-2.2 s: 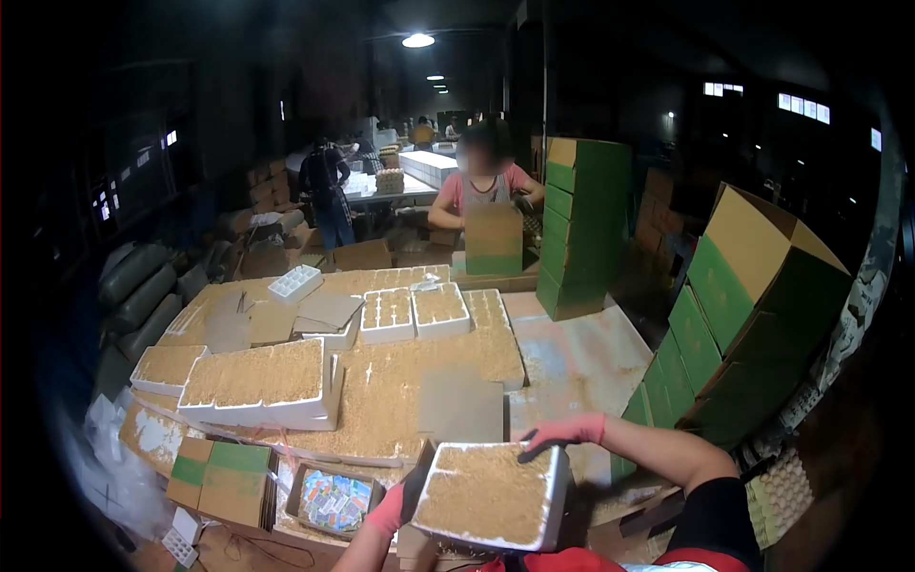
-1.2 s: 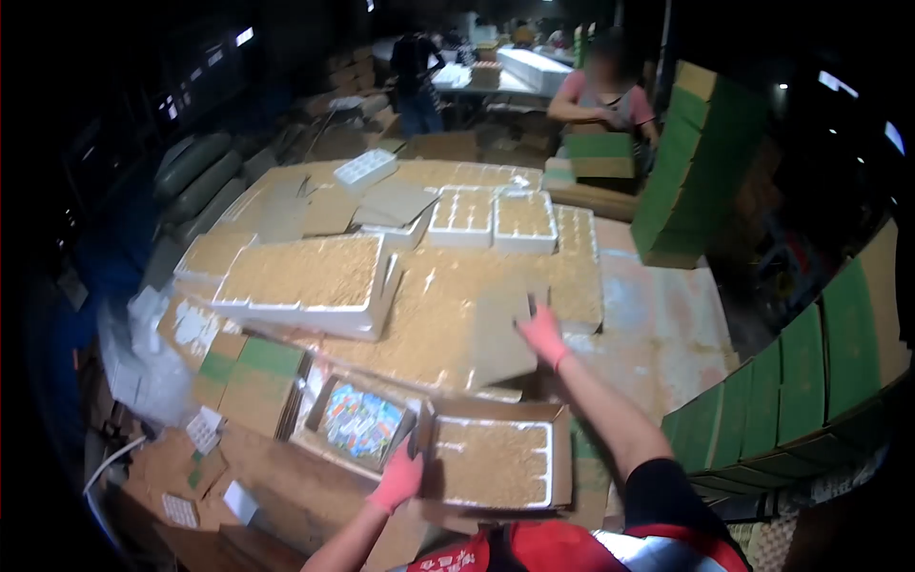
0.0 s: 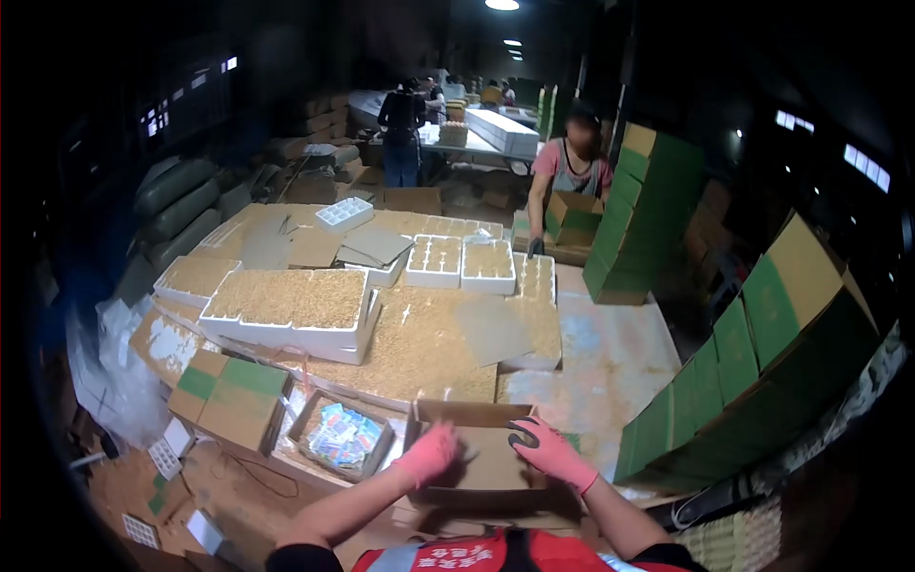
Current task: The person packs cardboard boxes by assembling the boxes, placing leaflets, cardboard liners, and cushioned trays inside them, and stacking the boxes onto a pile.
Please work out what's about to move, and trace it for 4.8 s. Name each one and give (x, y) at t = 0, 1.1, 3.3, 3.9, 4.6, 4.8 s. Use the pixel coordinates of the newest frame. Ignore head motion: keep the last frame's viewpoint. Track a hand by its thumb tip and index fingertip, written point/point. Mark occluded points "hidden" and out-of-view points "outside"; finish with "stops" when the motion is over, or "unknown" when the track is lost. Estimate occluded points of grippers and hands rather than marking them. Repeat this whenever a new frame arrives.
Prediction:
green and brown cardboard box: (475, 455) (610, 257) hidden hidden hidden hidden
small box of colorful leaflets: (340, 435) (340, 435) (340, 435) (321, 430) (251, 408) (167, 373)
bundle of flattened boxes: (550, 500) (550, 500) (550, 500) (434, 471) (413, 432) (307, 411)
left hand: (437, 448)/(440, 441) (627, 248)/(651, 259) (693, 256)/(687, 239) (322, 454)/(302, 463) (224, 445)/(228, 444) (153, 408)/(158, 410)
right hand: (515, 447)/(516, 426) (851, 375)/(878, 366) (622, 421)/(624, 417) (525, 460)/(522, 458) (522, 466)/(505, 455) (394, 430)/(383, 424)

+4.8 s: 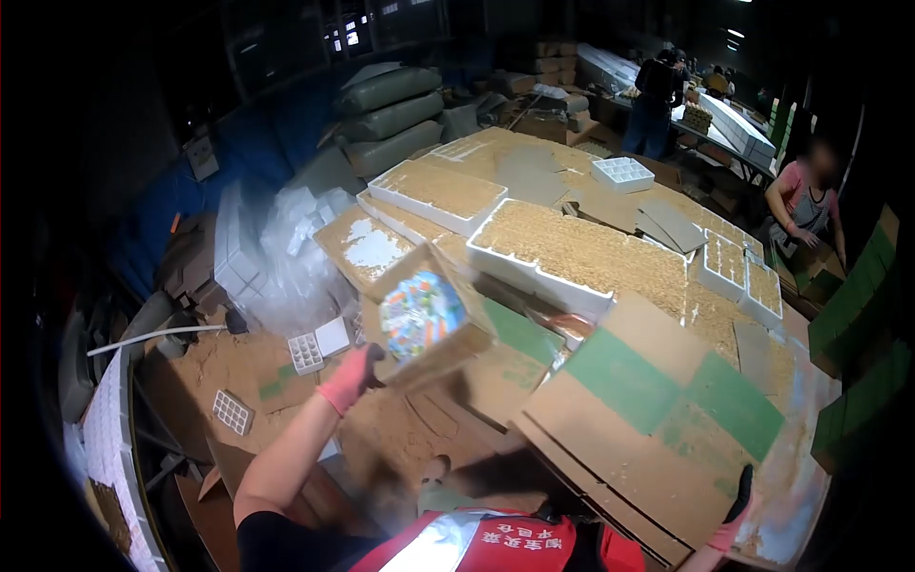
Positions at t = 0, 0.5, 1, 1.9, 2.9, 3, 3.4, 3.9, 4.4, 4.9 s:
small box of colorful leaflets: (425, 315) (362, 253) (383, 264) stops
bundle of flattened boxes: (650, 422) (467, 335) (479, 354) (594, 440) stops
green and brown cardboard box: hidden (480, 353) (488, 364) (680, 428) (771, 442) (727, 435) (686, 425) (699, 439) (657, 437) (654, 432)
left hand: (380, 355)/(384, 357) (349, 267)/(353, 273) (383, 314)/(397, 333) (675, 406)/(672, 378) (736, 486)/(771, 454) (759, 486)/(794, 469) (732, 439)/(760, 421) (698, 490)/(711, 491) (709, 449)/(732, 428) (713, 468)/(723, 416)
right hand: (748, 466)/(732, 455) (525, 352)/(541, 358) (528, 379)/(543, 389) (771, 513)/(763, 502) (820, 523)/(820, 514) (808, 525)/(802, 516) (775, 470)/(795, 438) (776, 401)/(784, 380) (773, 433)/(776, 416) (755, 443)/(769, 430)

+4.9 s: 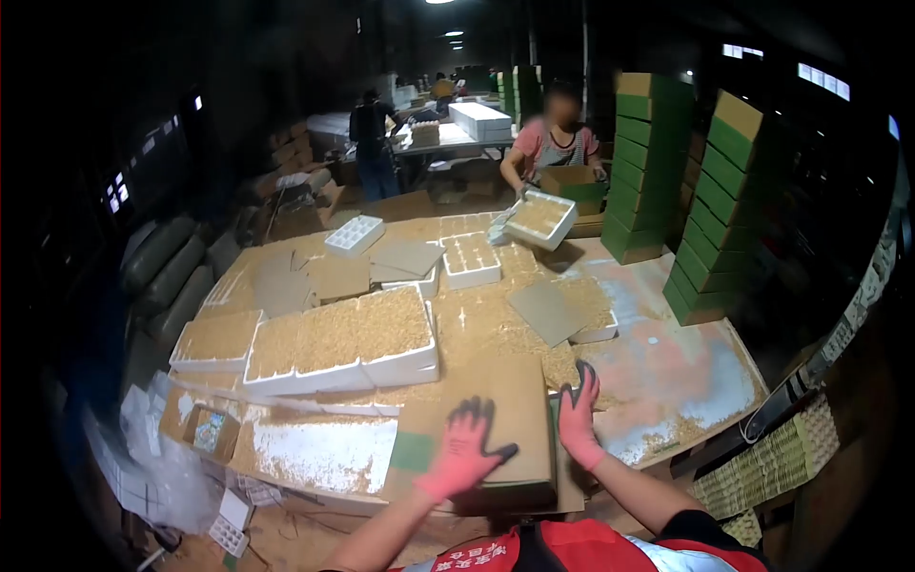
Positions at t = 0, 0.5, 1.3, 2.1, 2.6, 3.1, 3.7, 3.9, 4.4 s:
small box of colorful leaflets: (209, 430) (209, 430) (209, 430) (209, 430) (209, 430) (208, 425) (288, 443) (336, 440) (348, 445)
green and brown cardboard box: (495, 429) (470, 441) (463, 452) (499, 444) (510, 419) (540, 422) (508, 417) (502, 418) (499, 415)
foam tray with husk cushioning: (395, 326) (395, 326) (401, 327) (490, 422) (496, 419) (496, 419) (463, 431) (451, 434) hidden
grey cardboard liner: (546, 312) (546, 312) (546, 312) (546, 312) (533, 302) (570, 322) (538, 419) (519, 421) (496, 425)
left hand: (506, 451)/(483, 406) (390, 472)/(400, 471) (395, 435)/(393, 423) (429, 401)/(434, 413) (423, 412)/(415, 403) (230, 449)/(215, 440) (311, 460)/(302, 456) (341, 454)/(339, 454) (330, 412)/(321, 398)
right hand: (551, 398)/(561, 377) (472, 481)/(449, 456) (432, 329)/(432, 338) (536, 386)/(538, 373) (508, 344)/(502, 329) (574, 338)/(567, 323) (538, 434)/(523, 431) (538, 444)/(522, 434) (530, 439)/(517, 418)

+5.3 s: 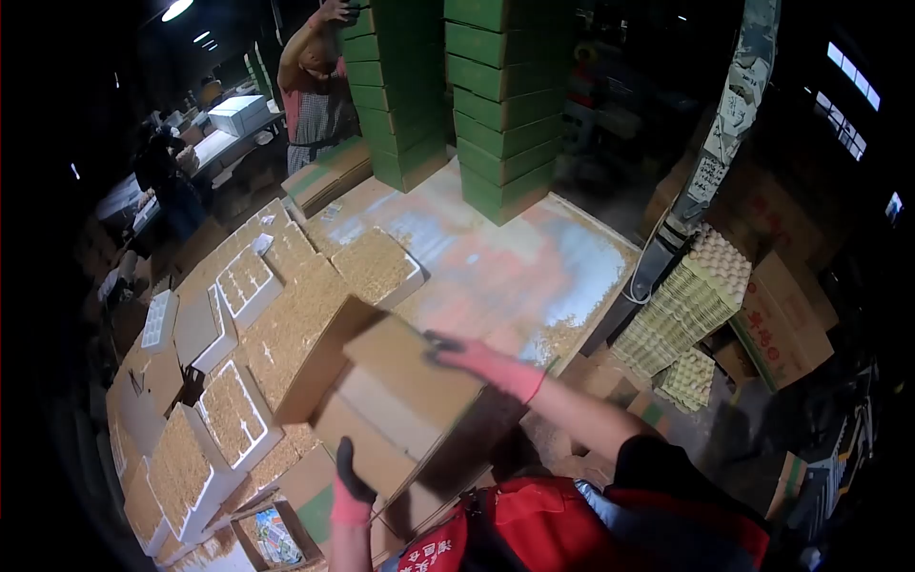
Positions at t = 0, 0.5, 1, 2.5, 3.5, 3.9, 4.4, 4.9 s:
green and brown cardboard box: (389, 400) (546, 291) stops
grey cardboard liner: (383, 408) (549, 286) stops
green and brown cardboard box: hidden (377, 451) (341, 515) (349, 559) (300, 521) (331, 504) (337, 512) (325, 487)
foam tray with husk cushioning: (376, 267) (376, 267) (376, 267) (376, 267) (376, 267) (376, 267) (371, 261) (320, 392)
left hand: (343, 439)/(369, 427) (496, 323)/(478, 325) (317, 557)/(295, 539) (329, 523)/(293, 503) (341, 550)/(342, 538) (294, 538)/(285, 527) (297, 540)/(289, 532) (276, 499)/(281, 488)
right hand: (444, 358)/(434, 336) (560, 350)/(561, 328) (455, 505)/(427, 499) (342, 491)/(344, 473) (337, 559)/(305, 548) (313, 381)/(311, 364) (407, 257)/(420, 254) (363, 313)/(359, 320)

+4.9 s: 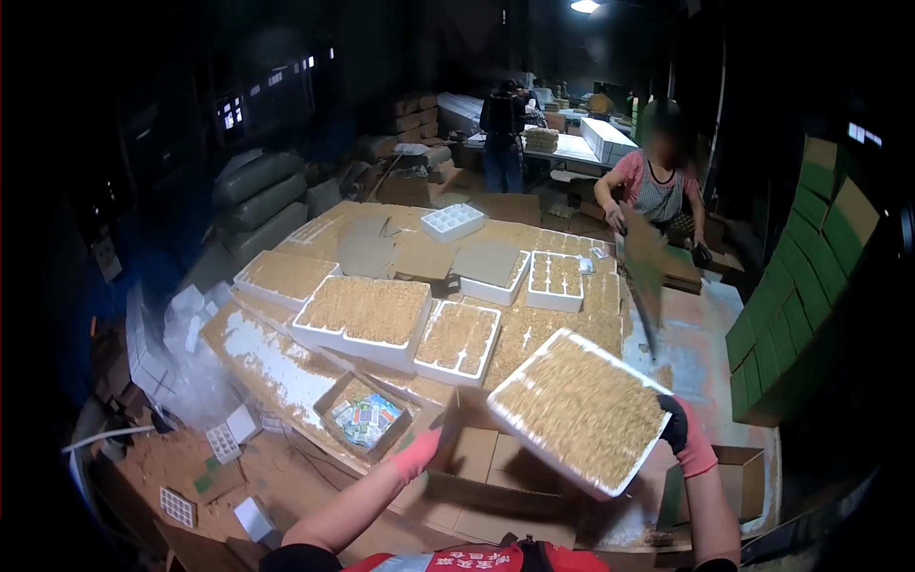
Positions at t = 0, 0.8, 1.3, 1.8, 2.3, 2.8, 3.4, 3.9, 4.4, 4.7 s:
green and brown cardboard box: (500, 458) (505, 439) (492, 418) (488, 414) (506, 429) (490, 424) (503, 433) (649, 445) (753, 475) (742, 477)
foam tray with husk cushioning: (579, 410) (489, 442) (471, 401) (460, 418) (452, 432) hidden hidden hidden hidden hidden
brown cardboard liner: (425, 257) (425, 257) (424, 254) (490, 408) (500, 431) (479, 420) (498, 434) (647, 442) (751, 477) (743, 480)
small colorful leaflet: hidden hidden hidden hidden (351, 405) (352, 362) (518, 440) (652, 435) (761, 475) (757, 476)
left hand: (452, 423)/(457, 420) (431, 362)/(436, 355) (448, 264)/(451, 259) (453, 440)/(457, 442) (357, 410)/(345, 398) (360, 385)/(355, 370) (465, 448)/(453, 427) (597, 444)/(617, 459) (717, 472)/(707, 472) (653, 483)/(651, 461)
right hand: (665, 399)/(653, 399) (502, 470)/(513, 450) (509, 439)/(518, 424) (519, 421)/(520, 397) (511, 464)/(501, 429) (533, 435)/(538, 406) (532, 437)/(547, 423) (722, 449)/(720, 435) (767, 522)/(777, 503) (743, 506)/(761, 484)

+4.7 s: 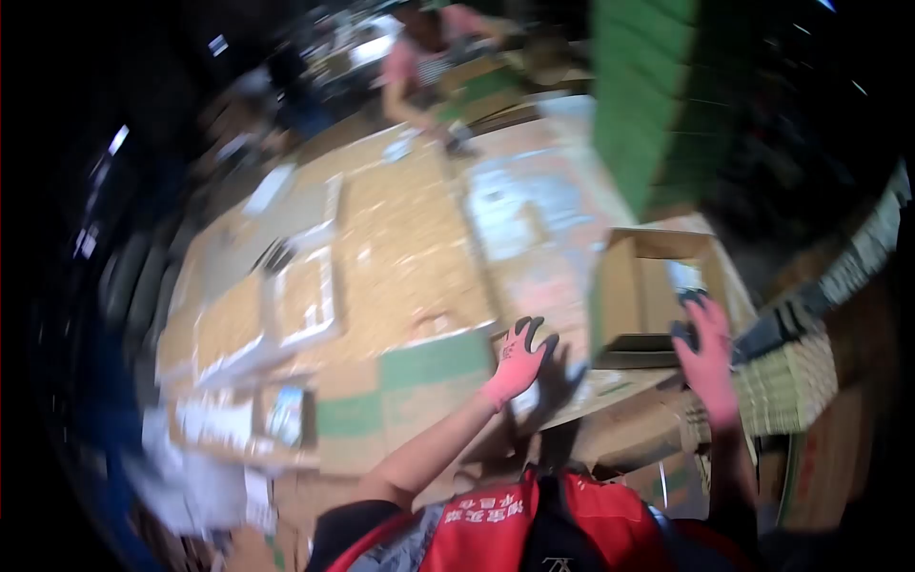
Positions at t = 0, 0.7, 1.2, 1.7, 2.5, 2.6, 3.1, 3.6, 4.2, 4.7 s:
green and brown cardboard box: (400, 396) (371, 438) (384, 390) (349, 429) (323, 410) (314, 402) (357, 417) (352, 415) (380, 401) (394, 375)
foam tray with husk cushioning: (448, 293) (448, 293) (448, 293) (448, 293) (448, 293) (448, 293) (448, 293) (445, 288) (390, 370) (374, 387)
left hand: (540, 347)/(526, 322) (295, 457)/(275, 424) (334, 483)/(345, 463) (332, 418)/(310, 387) (258, 435)/(266, 413) (295, 441)/(302, 424) (294, 426)/(288, 404) (295, 429)/(289, 405) (302, 360)/(321, 355) (311, 397)/(312, 389)
right hand: (662, 344)/(676, 308) (415, 453)/(404, 420) (315, 356)/(290, 322) (346, 406)/(346, 390) (332, 434)/(345, 407) (297, 446)/(289, 414) (384, 337)/(389, 310) (470, 288)/(485, 275) (404, 317)/(406, 313) (374, 399)/(360, 374)

